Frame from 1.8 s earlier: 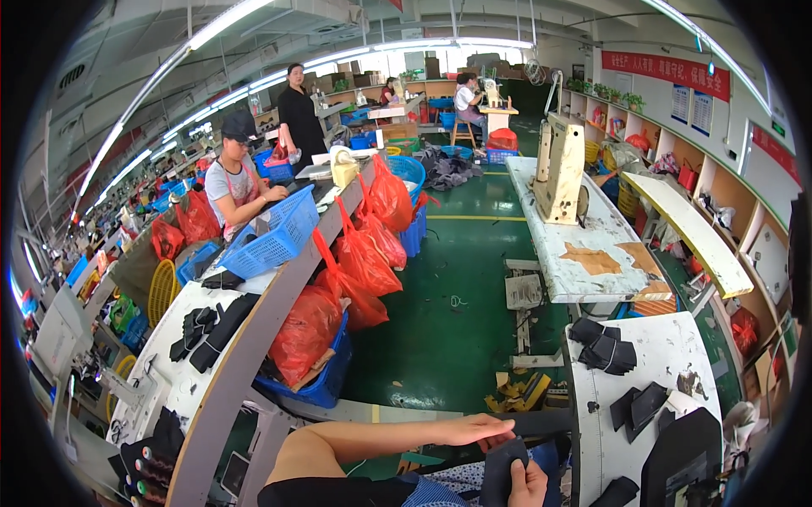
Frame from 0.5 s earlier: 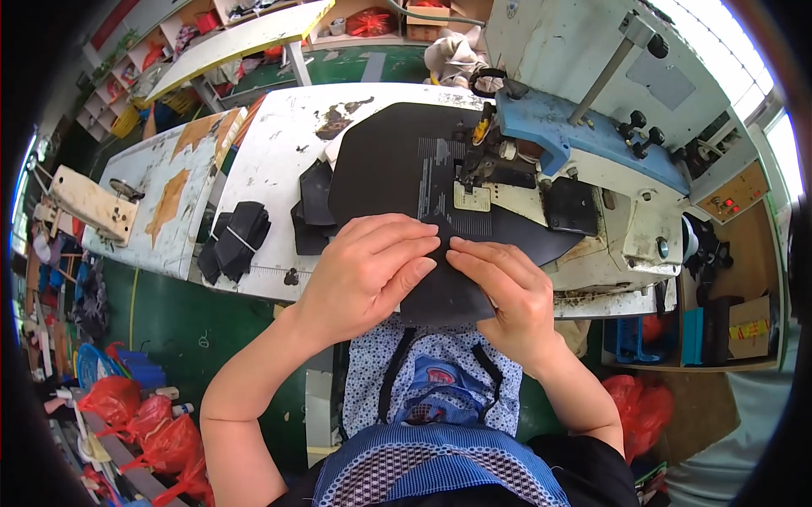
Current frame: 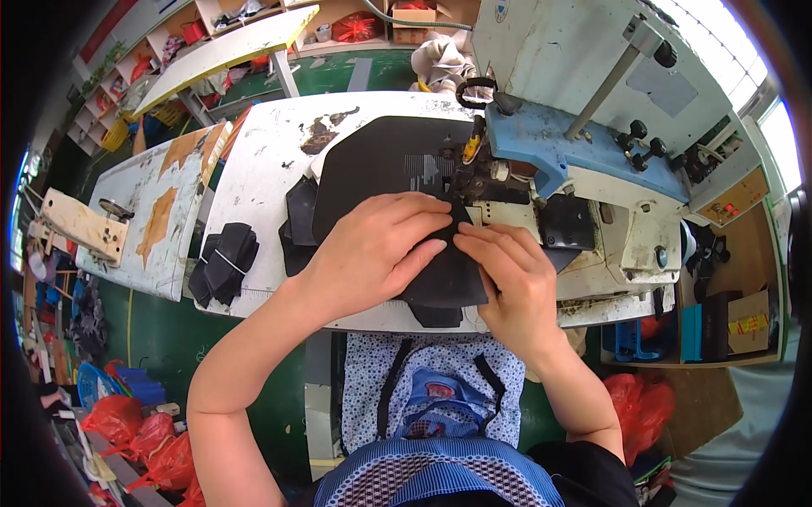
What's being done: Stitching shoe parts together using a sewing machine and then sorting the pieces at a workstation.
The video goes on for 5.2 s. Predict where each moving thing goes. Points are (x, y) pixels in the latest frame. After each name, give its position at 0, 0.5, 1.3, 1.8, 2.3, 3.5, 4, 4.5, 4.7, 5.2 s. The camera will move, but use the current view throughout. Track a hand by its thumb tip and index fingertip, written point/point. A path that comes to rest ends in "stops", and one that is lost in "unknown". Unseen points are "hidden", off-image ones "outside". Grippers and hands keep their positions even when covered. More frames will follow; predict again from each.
black leather shoe piece: (444, 266) (433, 270) (427, 254) (424, 230) (421, 197) (304, 212) stops
black leather shoe piece: (438, 316) (438, 316) (438, 316) (438, 316) (438, 316) (437, 310) (436, 255) (454, 249) (452, 251) (448, 255)
left hand: (434, 247)/(444, 221) (423, 246)/(444, 223) (415, 236)/(435, 216) (421, 247)/(435, 214) (426, 211)/(433, 178) (431, 352)/(435, 328) (446, 414)/(453, 380) (440, 249)/(446, 211) (432, 253)/(449, 218) (426, 252)/(449, 219)
right hand: (478, 265)/(465, 239) (470, 278)/(456, 246) (457, 298)/(445, 262) (460, 288)/(451, 255) (465, 271)/(459, 243) (459, 301)/(452, 298) (483, 300)/(470, 277) (471, 293)/(465, 269) (462, 302)/(453, 278) (460, 314)/(453, 278)

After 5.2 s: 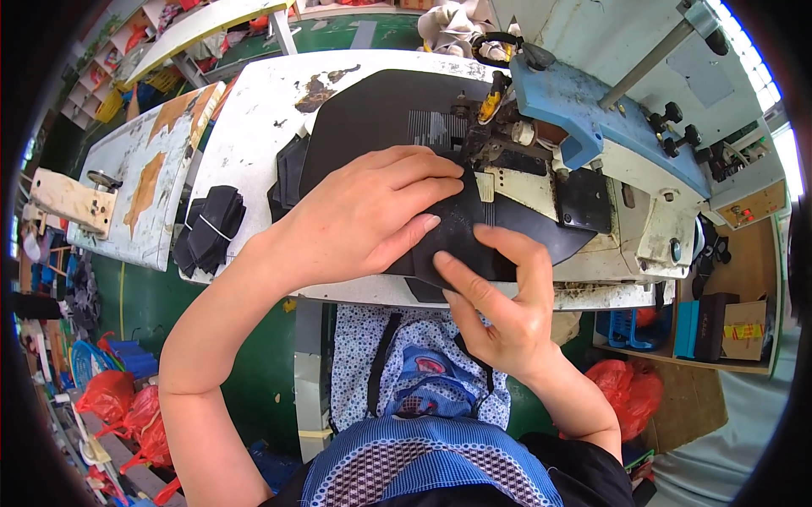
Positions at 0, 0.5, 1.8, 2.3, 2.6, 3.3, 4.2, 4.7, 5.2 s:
black leather shoe piece: (454, 228) (434, 202) (374, 101) (292, 170) stops
black leather shoe piece: (428, 292) (428, 292) (428, 292) (423, 285) (406, 287) (455, 231) (468, 230) (488, 240) (467, 234)
left hand: (428, 222)/(457, 187) (424, 222)/(443, 182) (382, 118)/(371, 88) (345, 247)/(344, 218) (430, 325)/(435, 294) (446, 230)/(444, 186) (468, 214)/(466, 185) (487, 221)/(482, 194) (450, 231)/(466, 191)
right hand: (462, 294)/(458, 255) (450, 286)/(455, 240) (444, 287)/(443, 252) (446, 290)/(439, 275) (438, 303)/(435, 299) (487, 265)/(476, 236) (496, 253)/(481, 206) (507, 248)/(496, 210) (506, 280)/(484, 230)

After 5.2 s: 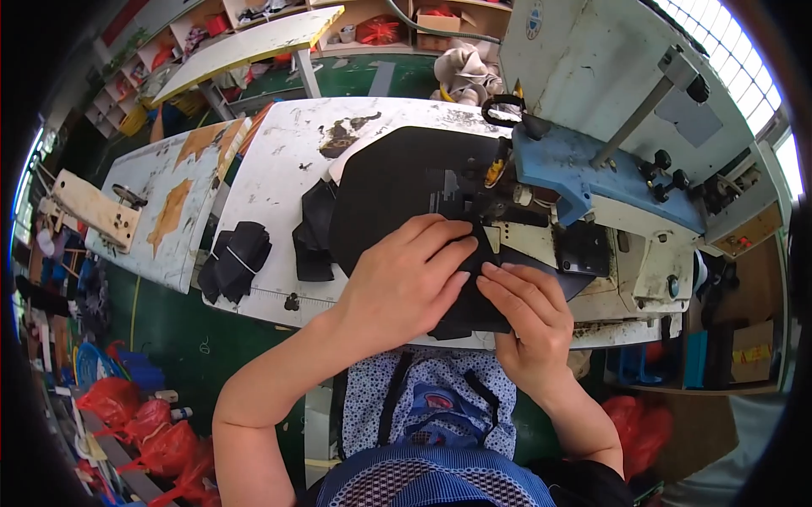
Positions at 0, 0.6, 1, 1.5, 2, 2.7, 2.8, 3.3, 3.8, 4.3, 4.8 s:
black leather shoe piece: (472, 281) (467, 288) (466, 298) (467, 295) (465, 287) (447, 264) (444, 257) (444, 226) (437, 198) (315, 199) (313, 216)
black leather shoe piece: (450, 333) (450, 333) (450, 333) (450, 333) (450, 333) (450, 333) (450, 333) (450, 333) (450, 333) (450, 333) (433, 322)
left hand: (457, 278)/(472, 242) (452, 279)/(467, 245) (450, 279)/(468, 245) (453, 269)/(470, 229) (448, 265)/(464, 230) (442, 276)/(452, 227) (437, 269)/(451, 223) (433, 241)/(444, 204) (433, 221)/(426, 180) (307, 175)/(314, 159) (417, 352)/(426, 328)
right hand: (509, 322)/(488, 277) (506, 322)/(484, 282) (507, 324)/(484, 282) (501, 322)/(482, 281) (493, 320)/(476, 277) (469, 325)/(471, 287) (463, 323)/(467, 284) (442, 315)/(454, 263) (433, 304)/(454, 245) (472, 367)/(466, 360) (450, 314)/(447, 300)

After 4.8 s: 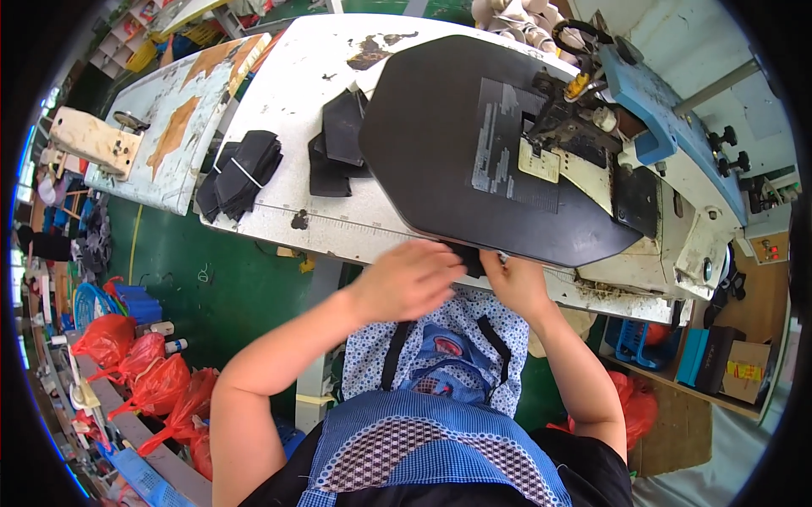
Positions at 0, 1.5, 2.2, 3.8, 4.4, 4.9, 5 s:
black leather shoe piece: (469, 260) (497, 239) (530, 222) (521, 173) (530, 141) (512, 94) (493, 85)
left hand: (439, 292)/(455, 267) (466, 258)/(470, 208) (502, 215)/(525, 180) (492, 186)/(514, 148) (491, 151)/(510, 134) (496, 132)/(501, 105) (479, 111)/(481, 88)
right hand: (481, 255)/(479, 240) (529, 275)/(518, 235) (537, 275)/(533, 237) (511, 247)/(522, 207) (492, 235)/(517, 180) stops

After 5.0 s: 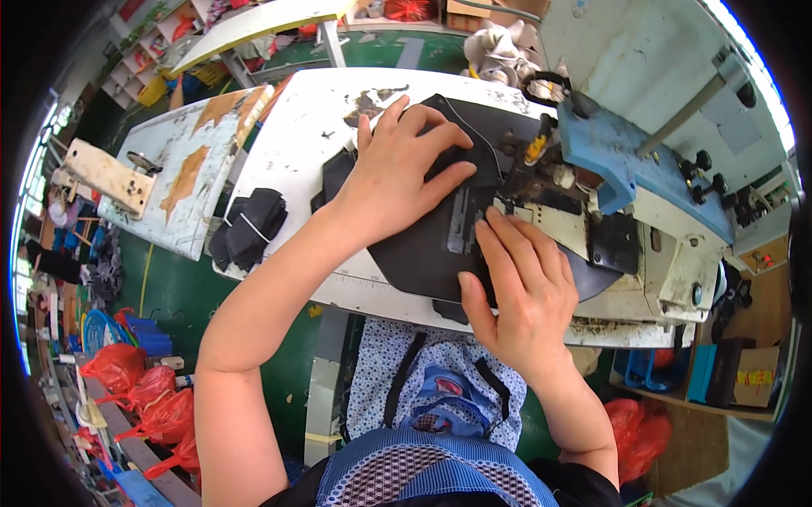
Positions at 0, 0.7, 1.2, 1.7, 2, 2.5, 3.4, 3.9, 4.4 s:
black leather shoe piece: (459, 142) (340, 190) stops
black leather shoe piece: (448, 311) (455, 298) (454, 283) (450, 273) (457, 290) (486, 276) (487, 260) (483, 263) (474, 224)
left hand: (454, 162)/(455, 140) (409, 298)/(416, 286) (451, 322)/(450, 314) (452, 312)/(446, 304) (463, 313)/(458, 304) (446, 397)/(462, 402) (463, 236)/(492, 214) (463, 236)/(490, 210) (465, 229)/(482, 194)
right hand: (471, 274)/(488, 228) (469, 312)/(466, 295) (466, 307)/(463, 296) (458, 303)/(459, 294) (488, 312)/(491, 302) (526, 316)/(514, 290) (507, 297)/(501, 268) (494, 313)/(499, 269) (479, 301)/(497, 254)

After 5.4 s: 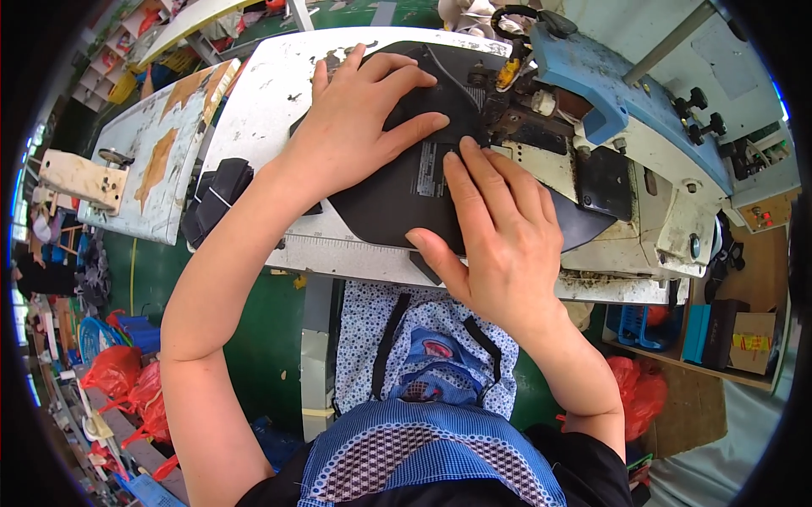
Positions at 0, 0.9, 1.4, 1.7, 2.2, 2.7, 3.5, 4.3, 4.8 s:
black leather shoe piece: (434, 99) (301, 141) stops
black leather shoe piece: (424, 269) (425, 274) (434, 269) (443, 269) (458, 199) (473, 189) (482, 202) (474, 212) (455, 177)
left hand: (421, 117)/(422, 80) (395, 277)/(396, 263) (403, 273)/(408, 258) (424, 301)/(430, 280) (434, 350)/(443, 311) (456, 206)/(471, 159) (459, 201)/(475, 152) (452, 200)/(476, 156) (444, 191)/(459, 141)
right hand: (424, 232)/(458, 160) (443, 293)/(438, 281) (448, 285)/(438, 274) (464, 281)/(453, 271) (498, 254)/(492, 229) (496, 252)/(490, 220) (508, 255)/(496, 221) (491, 268)/(484, 228) (464, 256)/(479, 207)

